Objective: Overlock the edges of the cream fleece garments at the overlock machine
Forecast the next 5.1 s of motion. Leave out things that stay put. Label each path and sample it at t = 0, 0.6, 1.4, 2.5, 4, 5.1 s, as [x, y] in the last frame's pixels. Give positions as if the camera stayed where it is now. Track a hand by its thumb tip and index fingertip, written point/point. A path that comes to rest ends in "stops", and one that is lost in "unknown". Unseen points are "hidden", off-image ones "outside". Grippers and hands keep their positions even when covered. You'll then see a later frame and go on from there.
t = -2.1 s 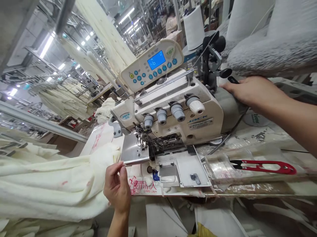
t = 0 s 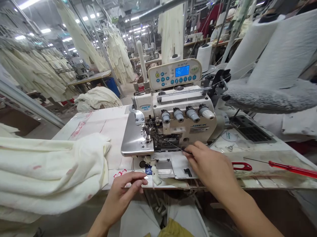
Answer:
black tweezers: [182, 149] [179, 145] [219, 162] [196, 159] [226, 164] [175, 150]
white sewing thread: [156, 166] [164, 153] [169, 172] [170, 167] [138, 163] [141, 163]
left hand: [140, 180]/[146, 177] [156, 164]/[158, 155] [177, 188]/[186, 197] [177, 183]/[195, 194] [125, 166]/[127, 165] [128, 169]/[130, 167]
right hand: [194, 154]/[192, 156] [186, 148]/[182, 147] [230, 172]/[221, 160] [180, 161]/[204, 171] [225, 159]/[236, 167] [165, 147]/[163, 145]

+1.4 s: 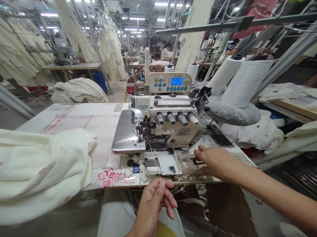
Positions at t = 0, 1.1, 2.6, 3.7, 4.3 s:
black tweezers: [197, 160] [183, 156] [202, 162] [164, 149] [168, 149]
white sewing thread: [158, 168] [160, 163] [127, 160] [130, 161] [130, 162]
left hand: [165, 180]/[171, 189] [166, 176]/[179, 185] [114, 164]/[115, 162] [116, 166]/[118, 165] [117, 167]/[119, 166]
right hand: [204, 168]/[198, 159] [170, 158]/[187, 166] [201, 158]/[209, 164] [156, 145]/[154, 144] [158, 145]/[157, 144]

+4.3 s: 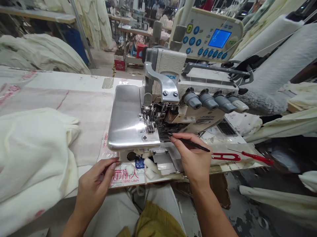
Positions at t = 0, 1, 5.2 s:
black tweezers: [191, 144] outside hidden
left hand: [115, 166]/[118, 163] [185, 199]/[190, 184] unknown
right hand: [174, 138]/[174, 137] outside/[265, 189] unknown

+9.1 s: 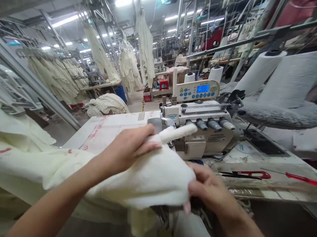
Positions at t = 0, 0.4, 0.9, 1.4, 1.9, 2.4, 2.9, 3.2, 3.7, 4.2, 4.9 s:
cream fleece garment: [104, 176] [99, 176] [106, 173] [115, 168] [112, 167] [114, 166] [104, 174] [105, 173] [106, 172] [106, 170] [109, 167]
left hand: [160, 142]/[151, 143] [169, 162]/[170, 163] [165, 150]/[162, 154] [164, 144]/[161, 146] [163, 143]/[161, 146] [161, 144]/[162, 140] [164, 168]/[167, 167] [169, 178]/[176, 174] [172, 180]/[176, 178] [151, 167]/[164, 150] [147, 154]/[161, 144]
right hand: [175, 174]/[172, 181] [173, 166]/[169, 159] [177, 150]/[176, 153] [176, 146]/[177, 148] [178, 145]/[178, 146] [186, 155]/[184, 147] [173, 168]/[173, 170] [174, 177]/[174, 184] [185, 178]/[178, 171] [186, 171]/[179, 168] [182, 161]/[174, 155]

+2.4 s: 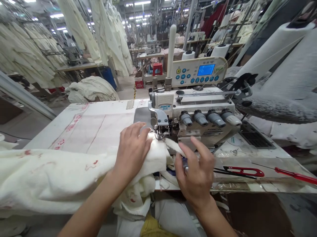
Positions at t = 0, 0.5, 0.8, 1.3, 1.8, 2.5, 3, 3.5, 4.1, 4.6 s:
cream fleece garment: [82, 176] [76, 176] [75, 175] [79, 175] [80, 175] [86, 169] [79, 171] [83, 169] [88, 167] [83, 166]
left hand: [149, 142]/[151, 137] [151, 171]/[155, 170] [157, 185]/[166, 182] [160, 189]/[165, 187] [136, 168]/[153, 148] [132, 153]/[150, 140] [138, 147]/[149, 136] [152, 125]/[150, 122] [148, 119]/[148, 119] [147, 117]/[148, 117]
right hand: [178, 154]/[177, 145] [163, 169]/[162, 170] [163, 183]/[163, 191] [177, 183]/[168, 176] [177, 174]/[170, 172] [174, 162]/[165, 156] [168, 153]/[164, 150] [170, 153]/[165, 150] [169, 147]/[165, 145] [142, 169]/[138, 164]

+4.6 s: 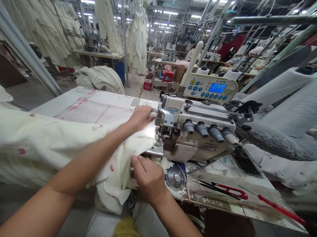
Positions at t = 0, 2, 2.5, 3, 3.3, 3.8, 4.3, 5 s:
cream fleece garment: [74, 148] hidden outside stops
cream fleece garment: hidden hidden hidden outside outside outside [32, 130] [67, 131]
right hand: [136, 162]/[133, 157] [170, 180]/[168, 171] unknown

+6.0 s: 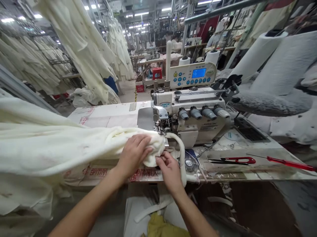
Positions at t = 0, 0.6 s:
left hand: [150, 148]/[151, 142] [152, 153]/[157, 146]
right hand: [156, 158]/[155, 156] [163, 169]/[160, 158]

